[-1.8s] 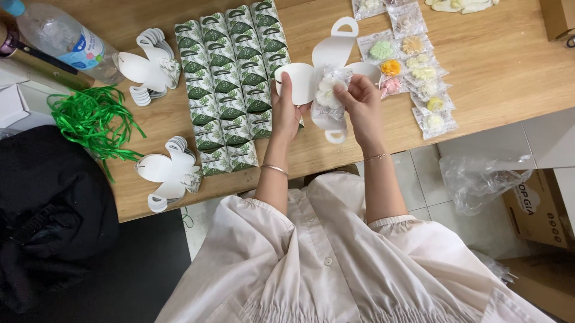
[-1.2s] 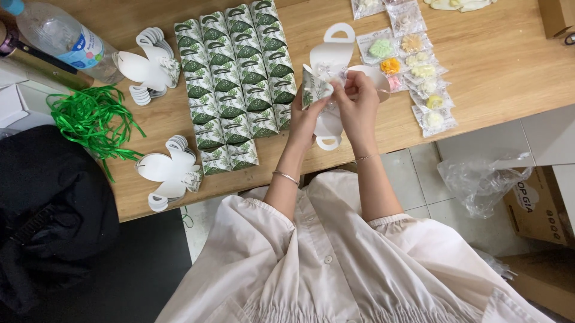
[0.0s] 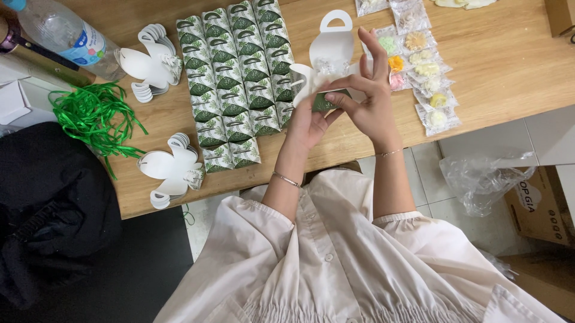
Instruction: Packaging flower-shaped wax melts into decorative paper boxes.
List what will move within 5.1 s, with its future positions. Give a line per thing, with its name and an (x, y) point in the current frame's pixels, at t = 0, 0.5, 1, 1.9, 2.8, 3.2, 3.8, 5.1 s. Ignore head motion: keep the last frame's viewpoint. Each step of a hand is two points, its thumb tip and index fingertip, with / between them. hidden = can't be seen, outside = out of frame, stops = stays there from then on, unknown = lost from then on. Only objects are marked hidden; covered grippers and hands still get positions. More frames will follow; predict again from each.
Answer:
green leaf-print paper box: (327, 79) (336, 92) (338, 86) (337, 99) (334, 106) (327, 89) stops
left hand: (319, 91)/(328, 81) (327, 95)/(339, 90) (323, 83)/(339, 77) (332, 87)/(332, 65) (329, 96)/(324, 92) (316, 85)/(313, 82) (319, 85)/(316, 84) (318, 81)/(314, 79)
right hand: (326, 97)/(332, 86) (338, 95)/(342, 83) (347, 74)/(357, 68) (342, 85)/(348, 81) (339, 95)/(342, 86) (338, 86)/(335, 78) (340, 76)/(342, 83) (328, 90)/(330, 65)

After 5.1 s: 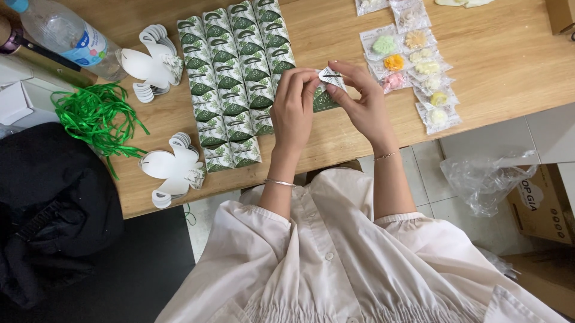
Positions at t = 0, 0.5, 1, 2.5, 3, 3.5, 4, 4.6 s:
green leaf-print paper box: (327, 90) (321, 82) (323, 79) (315, 79) (289, 114) (270, 152) (272, 147) (269, 152)
left hand: (319, 80)/(314, 79) (306, 77)/(302, 55) (330, 83)/(312, 49) (310, 81)/(290, 52) (291, 127)/(267, 86) (268, 168)/(261, 172) (269, 159)/(267, 168) (175, 174)/(171, 176)
right hand: (329, 89)/(331, 64) (333, 82)/(334, 63) (339, 79)/(339, 68) (321, 93)/(337, 57) (299, 135)/(300, 94) (282, 163)/(275, 136) (279, 158)/(284, 131) (281, 150)/(281, 136)

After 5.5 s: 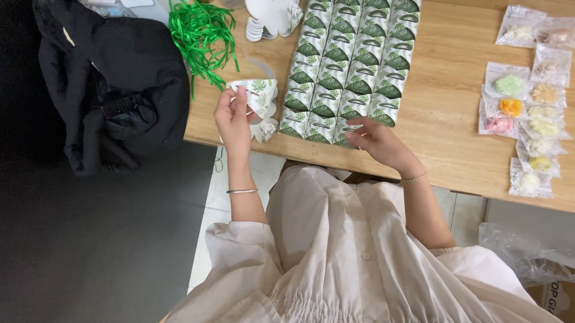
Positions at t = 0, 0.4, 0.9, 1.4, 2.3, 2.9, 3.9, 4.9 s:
green leaf-print paper box: (252, 97) (371, 93) (400, 144) (392, 148) stops
bagged pink flower wax melt: (500, 125) (500, 125) (500, 125) (500, 125) (499, 141) (452, 111) (430, 112) (437, 119)
left hand: (240, 89)/(247, 94) (391, 136)/(390, 131) (408, 165)/(410, 157) (400, 164)/(400, 156) (408, 162)/(406, 153) (440, 135)/(445, 81) (425, 125)/(421, 83) (429, 140)/(446, 104)
right hand: (349, 139)/(347, 128) (403, 109)/(403, 98) (426, 157)/(424, 157) (487, 142)/(485, 143) (494, 148)/(501, 145) (446, 130)/(462, 105) (458, 93)/(448, 92) (460, 97)/(451, 108)

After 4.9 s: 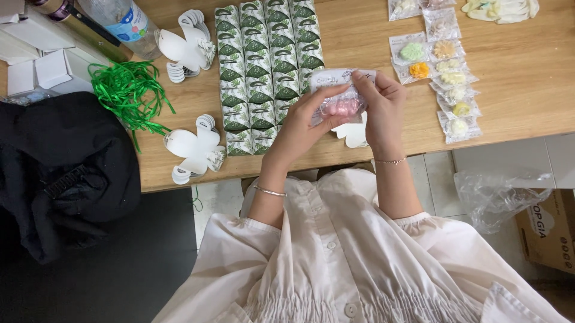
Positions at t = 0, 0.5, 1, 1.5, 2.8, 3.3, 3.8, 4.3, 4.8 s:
bagged pink flower wax melt: (341, 101) (332, 97) (339, 98) (340, 109) (343, 90) (402, 104) (357, 125) (354, 133) (348, 137)
left hand: (345, 121)/(346, 85) (340, 119)/(328, 80) (335, 113)/(324, 82) (340, 123)/(331, 105) (340, 100)/(323, 87) (343, 139)/(336, 126) (351, 164)/(340, 147) (337, 142)/(326, 136) (346, 149)/(328, 137)
right hand: (359, 75)/(355, 86) (356, 79)/(380, 45) (355, 90)/(365, 64) (364, 91)/(360, 81) (354, 98)/(352, 90) (412, 103)/(407, 99) (356, 122)/(362, 120) (358, 129)/(364, 128) (355, 135)/(384, 105)

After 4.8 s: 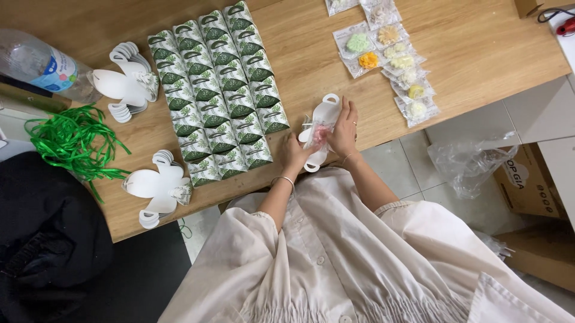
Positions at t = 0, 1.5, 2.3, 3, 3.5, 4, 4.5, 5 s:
green leaf-print paper box: (320, 133) (321, 134) (321, 137) (314, 146) (317, 146) (315, 145) stops
left hand: (319, 146)/(300, 139) (321, 147)/(318, 144) (323, 137)/(317, 135) (300, 153)/(291, 124) (314, 151)/(310, 135) (315, 150)/(312, 135) (311, 146)/(309, 138) (306, 145)/(306, 142)
right hand: (324, 131)/(345, 97) (321, 135)/(328, 123) (338, 136)/(322, 123) (324, 145)/(318, 139) (321, 145)/(314, 139) (318, 145)/(315, 139) (319, 144)/(315, 133) (314, 148)/(313, 140)

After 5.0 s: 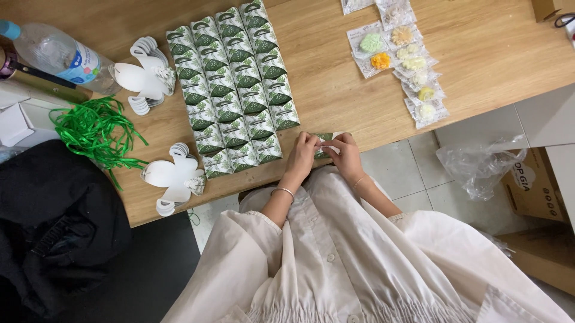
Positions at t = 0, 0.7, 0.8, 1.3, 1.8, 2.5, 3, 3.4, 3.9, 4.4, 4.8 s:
green leaf-print paper box: (323, 145) (327, 146) (327, 145) (325, 145) (325, 146) (323, 146) (318, 148) (318, 148) (296, 145) stops
left hand: (317, 147)/(317, 144) (324, 152)/(317, 144) (324, 152)/(316, 144) (324, 149)/(316, 143) (322, 147)/(315, 142) (319, 149)/(315, 143) (322, 159)/(311, 145) (327, 163)/(308, 142) (256, 183)/(248, 178) (191, 177)/(193, 180) (173, 177)/(177, 175)
right hand: (325, 150)/(324, 142) (332, 147)/(330, 141) (336, 144)/(335, 139) (338, 147)/(338, 130) (330, 152)/(326, 134) (327, 150)/(325, 139) (324, 150)/(321, 145) (321, 151)/(318, 145) (294, 148)/(292, 146) (306, 144)/(303, 135) (332, 158)/(337, 134)

